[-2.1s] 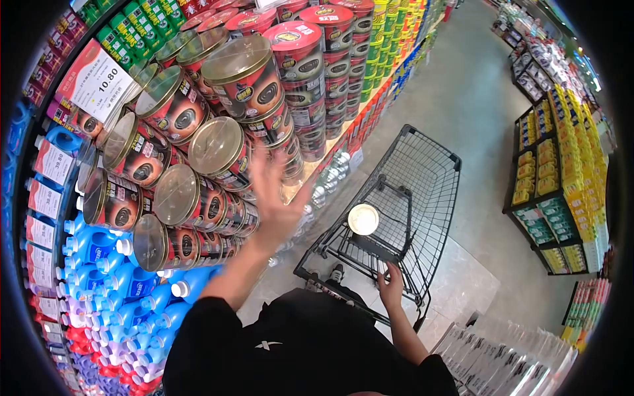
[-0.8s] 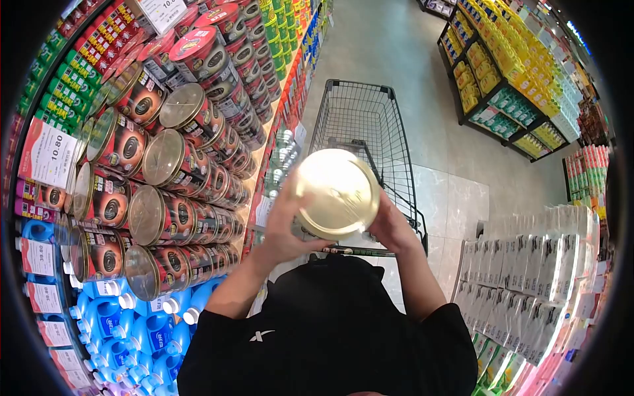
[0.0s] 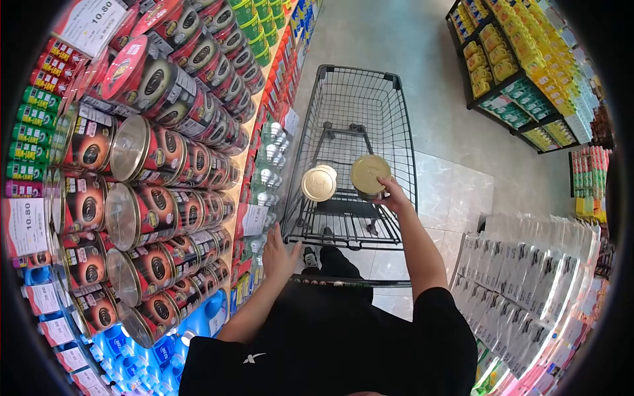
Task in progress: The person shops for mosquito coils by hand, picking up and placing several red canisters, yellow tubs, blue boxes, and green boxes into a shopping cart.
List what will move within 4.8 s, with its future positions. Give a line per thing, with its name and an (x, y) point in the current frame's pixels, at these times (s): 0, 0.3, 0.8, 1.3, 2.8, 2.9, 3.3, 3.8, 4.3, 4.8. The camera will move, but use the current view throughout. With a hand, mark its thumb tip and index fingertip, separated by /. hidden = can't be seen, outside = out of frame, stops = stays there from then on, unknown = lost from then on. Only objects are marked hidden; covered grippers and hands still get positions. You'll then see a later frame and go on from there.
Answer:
black wire shopping cart: (357, 158) (357, 158) (357, 158) (357, 158) (345, 183) (345, 183) (346, 181) (352, 166) (366, 118) (366, 99)
red canister with gold lid: (371, 176) (358, 173) (351, 175) (351, 182) (364, 124) stops
left hand: (298, 245)/(274, 224) (297, 242)/(276, 223) (296, 238)/(275, 221) (295, 237)/(272, 222) (277, 254)/(260, 237) (275, 253)/(260, 237) (266, 256)/(256, 238) (271, 247)/(263, 229) (288, 195)/(278, 177) (298, 159)/(288, 143)
right hand: (380, 178)/(380, 173) (364, 174)/(366, 174) (357, 180)/(361, 174) (359, 187)/(365, 183) (367, 277)/(376, 278) (366, 277)/(375, 278) (362, 280)/(369, 282) (371, 269)/(379, 271) (390, 216)/(396, 218) (397, 183)/(403, 186)

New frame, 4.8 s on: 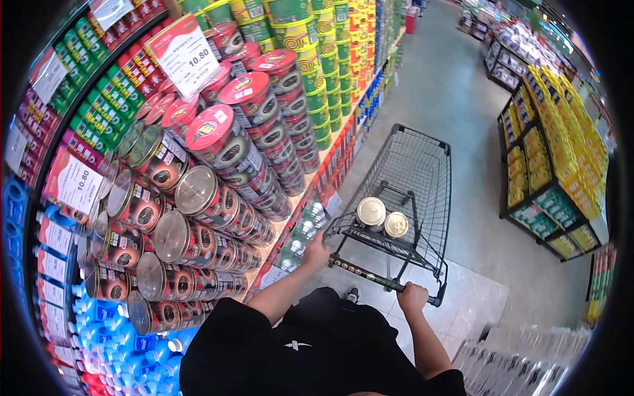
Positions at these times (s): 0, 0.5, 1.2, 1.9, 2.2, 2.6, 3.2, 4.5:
red canister with red lid: (218, 139) (217, 137) (233, 143) (369, 261) (366, 270) (372, 273) (415, 217) (396, 230)
left hand: (325, 246)/(322, 229) (233, 149)/(190, 137) (241, 162)/(213, 146) (350, 292)/(363, 247) (353, 272)/(354, 238) (354, 279)/(362, 241) (341, 243)/(330, 223) (339, 242)/(325, 222)
right hand: (401, 287)/(406, 291) (398, 289)/(405, 292) (395, 293)/(405, 292) (382, 273)/(382, 257) (379, 281)/(382, 265) (388, 280)/(384, 273) (423, 216)/(423, 214) (402, 233)/(407, 232)

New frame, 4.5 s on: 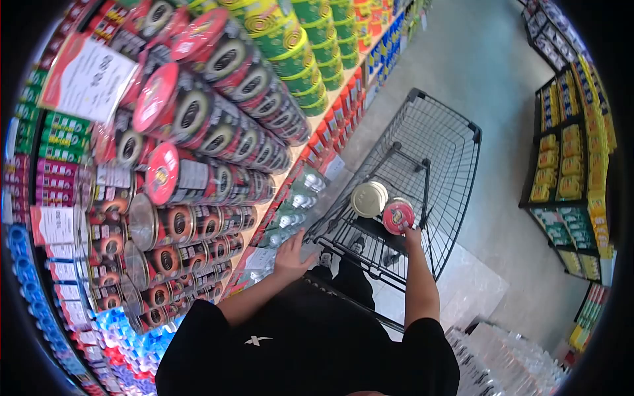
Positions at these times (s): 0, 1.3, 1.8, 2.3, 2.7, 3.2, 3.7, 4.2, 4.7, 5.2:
red canister with red lid: (173, 104) (207, 146) (381, 235) (400, 224) (397, 223) (386, 214) (366, 207) (367, 206) (361, 209) (361, 210)
left hand: (313, 255)/(300, 230) (213, 202)/(166, 165) (346, 280)/(349, 242) (316, 254)/(304, 229) (317, 252)/(304, 228) (317, 252)/(304, 229) (316, 252)/(303, 229) (316, 251)/(304, 229) (317, 251)/(303, 230) (244, 131)/(189, 101)
right hand: (403, 225)/(411, 222) (332, 259)/(338, 230) (402, 246)/(397, 229) (410, 228)/(409, 222) (406, 228)/(407, 221) (396, 218)/(395, 209) (375, 211)/(378, 203) (376, 211)/(381, 203) (366, 217)/(375, 209) (402, 257)/(418, 244)

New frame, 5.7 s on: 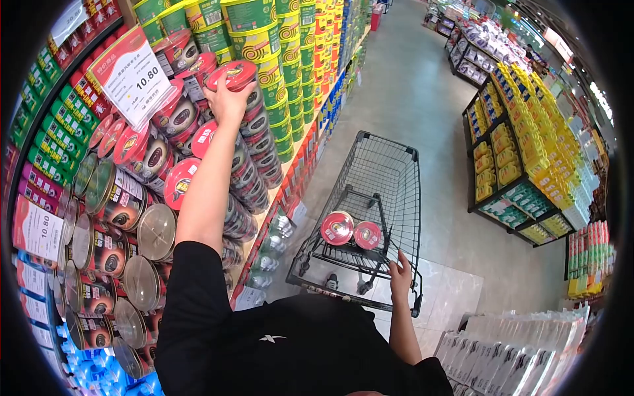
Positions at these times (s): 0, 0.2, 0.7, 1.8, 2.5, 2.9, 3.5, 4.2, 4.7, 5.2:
black wire shopping cart: (371, 213) (371, 213) (371, 213) (371, 213) (371, 213) (371, 213) (373, 214) (374, 218) (382, 208) (394, 176)
red canister with red lid: (235, 86) (234, 86) (320, 161) (369, 235) (365, 238) (364, 240) (402, 163) stops
left hand: (256, 85)/(223, 72) (253, 85)/(224, 74) (334, 201)/(319, 154) (318, 270)/(305, 247) (322, 269)/(308, 247) (318, 270)/(307, 248) (303, 266)/(292, 251) (299, 260)/(295, 258) (307, 243)/(302, 235) (331, 204)/(324, 199)
right hand: (391, 263)/(400, 251) (387, 265)/(396, 253) (375, 233)/(374, 217) (377, 235)/(377, 232) (373, 239)/(371, 235) (368, 242)/(371, 240) (386, 255)/(391, 254) (414, 295)/(416, 303) (421, 282)/(422, 288) (438, 241)/(439, 248)

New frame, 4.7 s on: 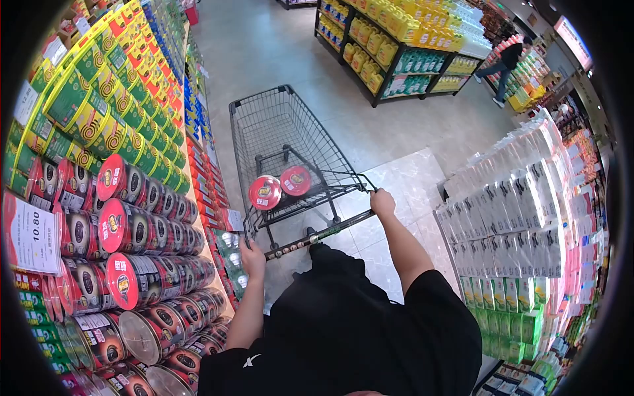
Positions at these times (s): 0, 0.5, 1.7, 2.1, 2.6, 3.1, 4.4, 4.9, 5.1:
black wire shopping cart: (289, 161) (280, 127) (270, 96) (267, 99) (264, 98) (267, 95) (268, 64) (268, 64) (273, 85)
green tub with yellow lid: (67, 99) (67, 99) (67, 99) (67, 99) (66, 100) (66, 99) (262, 108) (293, 123) (308, 119)
left hand: (252, 240)/(244, 237) (245, 193)/(237, 194) (239, 147)/(230, 153) (154, 97)/(134, 100) (75, 77)/(38, 108) (74, 75)/(46, 103) (272, 115)/(244, 84) (266, 133)/(240, 112) (246, 151)/(225, 144)
right hand: (372, 192)/(378, 196) (359, 149)/(365, 154) (282, 130)/(286, 130) (273, 141)/(288, 147) (274, 141)/(289, 147) (275, 140)/(289, 145) (281, 83)/(269, 100) (305, 105)/(297, 116) (322, 105)/(312, 115)

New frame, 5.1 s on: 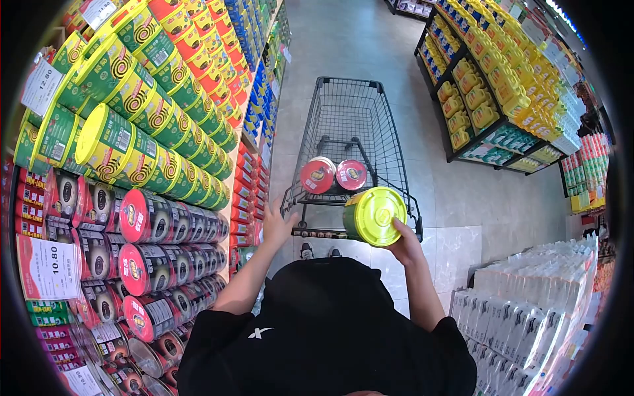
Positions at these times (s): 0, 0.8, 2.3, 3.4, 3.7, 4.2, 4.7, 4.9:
green tub with yellow lid: (374, 216) (397, 201) (327, 145) stops
green tub with yellow lid: (105, 67) (105, 67) (105, 67) (105, 67) (105, 67) (120, 67) (118, 65) (133, 49)
left hand: (295, 216)/(275, 197) (291, 208)/(280, 200) (288, 209)/(277, 202) (291, 207)/(278, 203) (215, 149)/(186, 142) (111, 57)/(75, 70) (110, 51)/(77, 68) (127, 45)/(93, 51)
right hand: (396, 219)/(381, 217) (416, 210)/(404, 204) (333, 143)/(335, 146) (348, 151)/(349, 142) (354, 170)/(355, 159) (348, 178)/(350, 166) (346, 185)/(347, 171) (341, 175)/(342, 161)

